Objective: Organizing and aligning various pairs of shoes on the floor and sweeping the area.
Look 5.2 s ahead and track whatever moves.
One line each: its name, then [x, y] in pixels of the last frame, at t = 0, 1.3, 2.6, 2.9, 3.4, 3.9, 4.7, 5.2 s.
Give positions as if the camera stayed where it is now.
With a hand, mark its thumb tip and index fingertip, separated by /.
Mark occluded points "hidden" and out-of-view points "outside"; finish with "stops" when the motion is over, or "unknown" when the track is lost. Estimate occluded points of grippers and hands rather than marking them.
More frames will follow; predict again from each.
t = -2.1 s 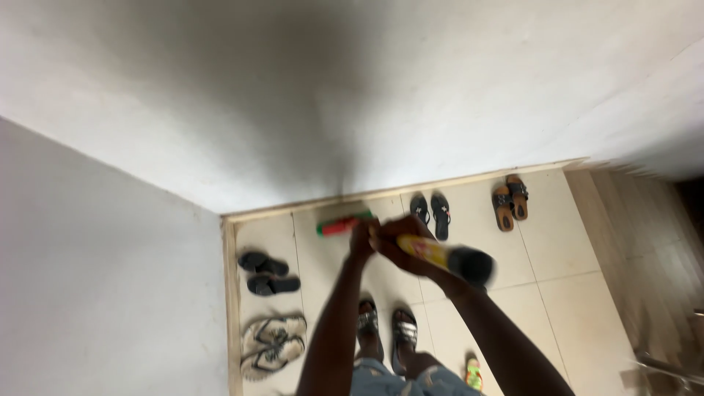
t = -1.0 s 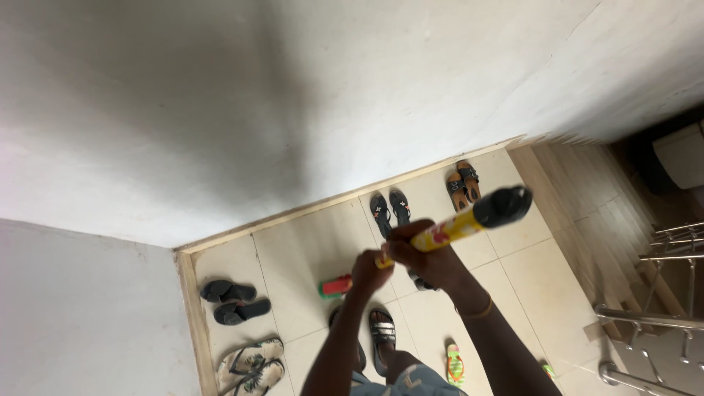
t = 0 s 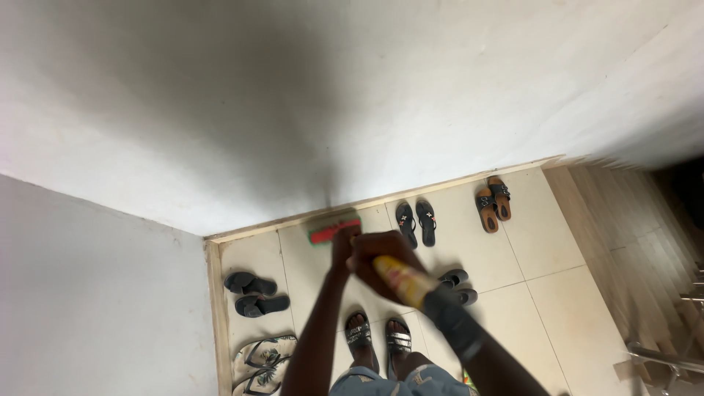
broom with yellow handle and red-green head: [372, 257] [341, 260] [397, 254] [418, 272] [387, 268] [354, 295] [296, 315] [340, 275]
left hand: [364, 235]/[357, 237] [358, 254]/[360, 247] [398, 239]/[389, 241] [404, 259]/[399, 262] [376, 235]/[370, 249] [335, 243]/[327, 254] [307, 271]/[299, 281] [341, 250]/[336, 252]
right hand: [359, 267]/[365, 261] [327, 275]/[325, 256] [391, 272]/[388, 268] [422, 283]/[430, 269] [387, 289]/[403, 289] [338, 307]/[342, 288] [250, 341]/[252, 323] [303, 290]/[311, 283]

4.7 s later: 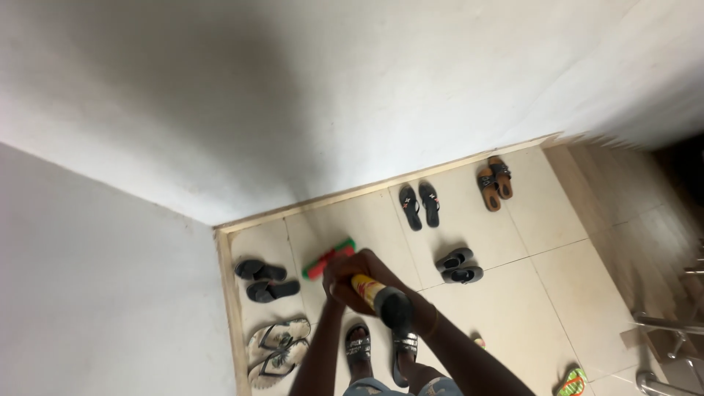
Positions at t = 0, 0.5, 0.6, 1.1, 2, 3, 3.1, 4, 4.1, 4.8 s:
broom with yellow handle and red-green head: [354, 278] [395, 238] [381, 230] [419, 248] [427, 259] [473, 310] [506, 319] outside outside outside
left hand: [350, 243]/[343, 253] [385, 220]/[380, 222] [382, 208]/[376, 217] [418, 251]/[409, 253] [412, 257]/[409, 258] [463, 291]/[438, 300] [493, 302]/[467, 311] [660, 340]/[642, 331] [676, 326]/[655, 313] [685, 206]/[669, 206]
right hand: [334, 293]/[335, 276] [380, 244]/[387, 237] [374, 250]/[383, 248] [418, 235]/[432, 246] [431, 262]/[449, 266] [497, 385]/[497, 352] outside outside outside outside

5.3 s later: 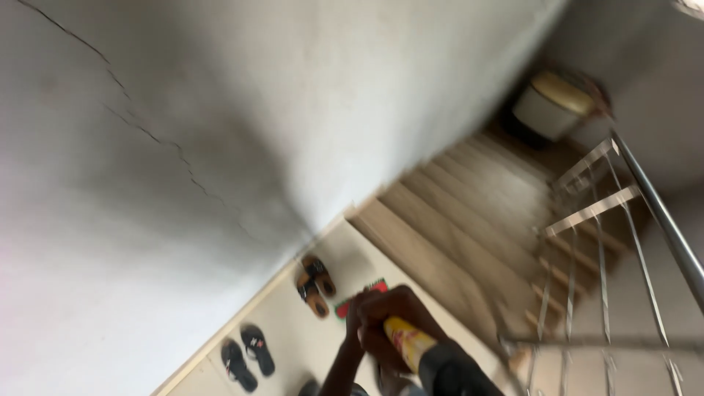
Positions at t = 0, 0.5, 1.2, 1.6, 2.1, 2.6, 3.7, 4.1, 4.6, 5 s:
broom with yellow handle and red-green head: [391, 322] [361, 237] [331, 199] [332, 152] [312, 150] [262, 157] [383, 217] stops
left hand: [372, 291]/[382, 301] [364, 240]/[362, 245] [354, 252]/[350, 249] [346, 172]/[334, 165] [330, 168]/[316, 158] [284, 181]/[265, 173] [326, 263]/[313, 252] [374, 292]/[359, 292] [350, 391]/[339, 387] [344, 391]/[335, 388]
right hand: [382, 314]/[393, 313] [330, 237]/[354, 231] [301, 189]/[300, 183] [303, 157]/[315, 154] [295, 151]/[297, 149] [262, 157]/[257, 142] [333, 245]/[326, 243] [372, 280]/[363, 279] outside/[338, 390] [347, 387]/[337, 382]

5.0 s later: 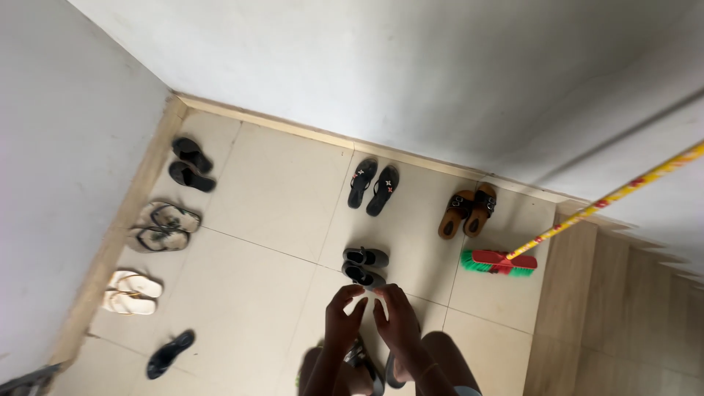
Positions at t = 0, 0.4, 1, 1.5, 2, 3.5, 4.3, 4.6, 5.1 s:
pair of black buckled sandals: [365, 267] [365, 267] [368, 264] [368, 268] [359, 259] [251, 200] [249, 119] [281, 128] [306, 147]
left hand: [365, 300]/[362, 289] [368, 280]/[365, 267] [361, 273]/[361, 260] [360, 274]/[361, 269] [354, 265]/[353, 262] [235, 210]/[234, 201] [239, 138]/[239, 132] [275, 141]/[274, 140] [300, 156]/[298, 155]
right hand: [374, 304]/[374, 291] [371, 279]/[373, 272] [367, 276]/[370, 262] [370, 278]/[371, 272] [365, 268]/[363, 261] [274, 206]/[267, 203] [265, 132]/[255, 127] [288, 139]/[283, 138] [307, 154]/[304, 155]

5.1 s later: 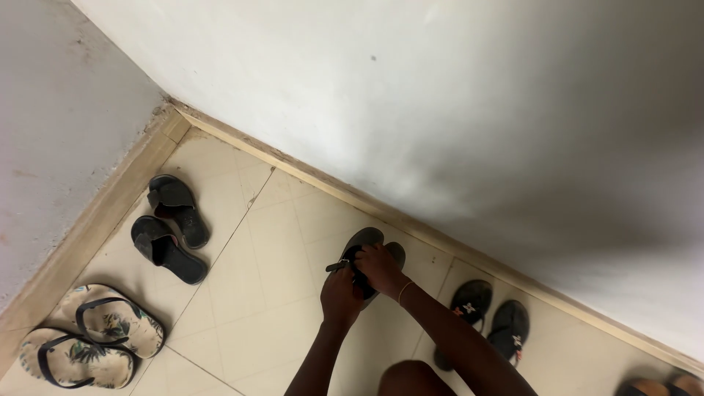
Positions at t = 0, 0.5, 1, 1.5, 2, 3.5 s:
pair of black buckled sandals: [367, 262] [374, 262] [374, 260] [363, 231] stops
left hand: [357, 280]/[353, 276] [365, 284]/[364, 279] [367, 283]/[364, 272] [351, 288]/[342, 260] unknown
right hand: [364, 271]/[359, 271] [377, 271]/[372, 270] [378, 277]/[364, 251] [374, 297]/[363, 251] unknown

